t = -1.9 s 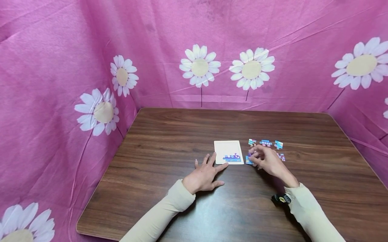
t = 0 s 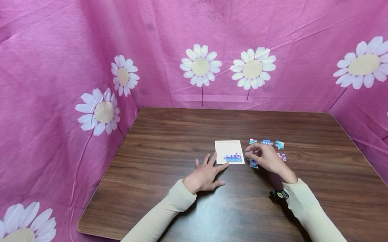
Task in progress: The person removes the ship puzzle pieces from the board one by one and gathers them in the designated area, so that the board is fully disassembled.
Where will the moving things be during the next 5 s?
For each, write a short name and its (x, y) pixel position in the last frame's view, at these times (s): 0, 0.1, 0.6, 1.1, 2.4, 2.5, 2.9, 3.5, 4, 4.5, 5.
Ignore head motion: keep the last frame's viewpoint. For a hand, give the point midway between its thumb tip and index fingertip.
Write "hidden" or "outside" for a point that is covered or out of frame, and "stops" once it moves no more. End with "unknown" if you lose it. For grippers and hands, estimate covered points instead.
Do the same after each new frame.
blue and purple edge puzzle piece with side tabs: (230, 159) (230, 159) (230, 159) (230, 159) (230, 158) (230, 159) (230, 158) (232, 157) (249, 157) (258, 160) (265, 163)
right hand: (251, 154) (250, 154) (244, 153) (240, 153) (237, 157) (237, 157) (237, 157) (240, 155) (258, 156) (267, 159) (274, 163)

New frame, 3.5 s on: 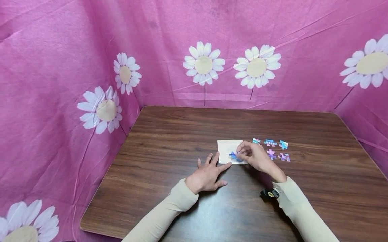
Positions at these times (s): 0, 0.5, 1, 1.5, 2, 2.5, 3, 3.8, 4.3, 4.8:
blue and purple edge puzzle piece with side tabs: (235, 157) (253, 157) (262, 161) (268, 164) (270, 165) stops
right hand: (242, 155) (261, 156) (271, 159) (277, 163) (279, 165) (278, 163) (268, 155) (252, 150) (245, 152) (243, 155)

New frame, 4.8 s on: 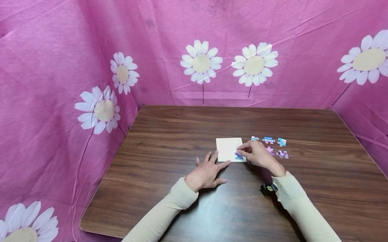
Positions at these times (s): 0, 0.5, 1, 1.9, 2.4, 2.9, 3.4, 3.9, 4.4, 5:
purple, white and blue corner puzzle piece: (239, 156) (237, 156) (235, 156) (236, 160) (243, 157) (255, 157) (269, 158) (281, 162) (284, 164) (284, 164)
right hand: (242, 152) (240, 152) (239, 153) (238, 156) (247, 153) (259, 154) (274, 155) (287, 159) (290, 162) (290, 163)

